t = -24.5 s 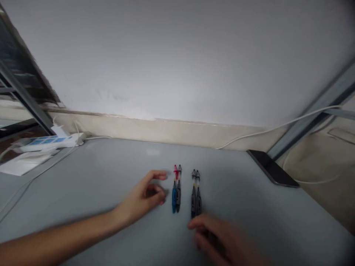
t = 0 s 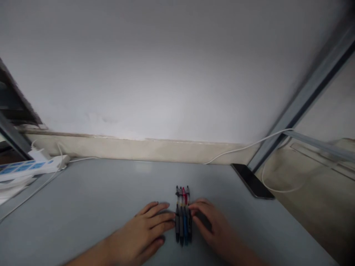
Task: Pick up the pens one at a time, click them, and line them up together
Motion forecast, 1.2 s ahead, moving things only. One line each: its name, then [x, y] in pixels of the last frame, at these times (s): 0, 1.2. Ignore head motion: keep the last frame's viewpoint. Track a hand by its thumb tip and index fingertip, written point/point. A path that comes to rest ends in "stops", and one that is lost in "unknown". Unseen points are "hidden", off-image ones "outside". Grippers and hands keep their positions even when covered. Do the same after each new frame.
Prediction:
black click pen: [177, 215] [176, 205]
black click pen: [189, 215] [187, 199]
left hand: [158, 239]/[179, 226] [156, 229]/[174, 222]
right hand: [196, 215]/[188, 212] [177, 256]/[171, 218]

